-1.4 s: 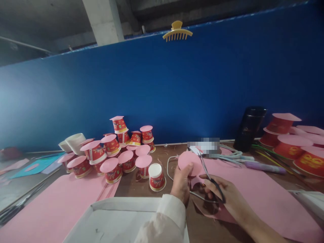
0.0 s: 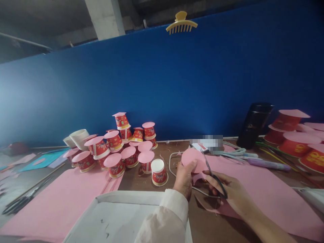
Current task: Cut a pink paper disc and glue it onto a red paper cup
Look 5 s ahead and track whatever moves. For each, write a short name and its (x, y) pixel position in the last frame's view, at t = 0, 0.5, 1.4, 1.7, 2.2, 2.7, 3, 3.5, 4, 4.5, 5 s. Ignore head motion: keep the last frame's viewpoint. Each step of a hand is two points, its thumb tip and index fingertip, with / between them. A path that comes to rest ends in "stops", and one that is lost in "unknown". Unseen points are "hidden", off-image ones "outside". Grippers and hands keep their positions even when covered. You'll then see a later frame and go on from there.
right hand: (206, 173)/(203, 174) (206, 174)/(203, 175) (206, 175)/(203, 176) (206, 175)/(203, 175) (206, 176)/(203, 176) (206, 176)/(204, 177) (206, 177)/(204, 178) (206, 176)/(204, 179) (205, 174)/(204, 178) (205, 173)/(208, 186) (205, 173)/(205, 180)

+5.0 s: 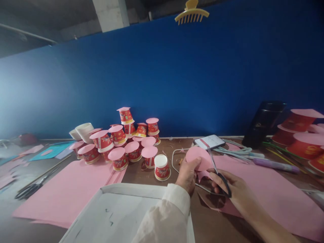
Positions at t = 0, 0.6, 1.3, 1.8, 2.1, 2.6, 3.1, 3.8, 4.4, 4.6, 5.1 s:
right hand: (209, 171)/(208, 177) (209, 172)/(208, 178) (208, 172)/(207, 173) (207, 174)/(205, 174) (207, 174)/(204, 175) (207, 173)/(205, 175) (208, 172)/(206, 176) (208, 171)/(211, 183) (208, 173)/(212, 185) (207, 173)/(211, 184) (208, 172)/(208, 182)

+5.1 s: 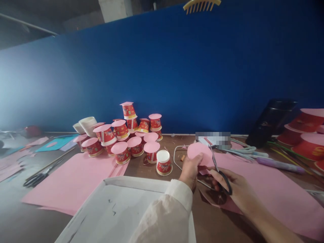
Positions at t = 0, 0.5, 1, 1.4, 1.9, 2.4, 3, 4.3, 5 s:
right hand: (211, 169)/(210, 179) (211, 169)/(210, 178) (210, 170)/(208, 174) (210, 168)/(211, 176) (210, 169)/(210, 176) (210, 168)/(212, 179) (210, 169)/(215, 182) (210, 168)/(216, 183) (212, 168)/(214, 178)

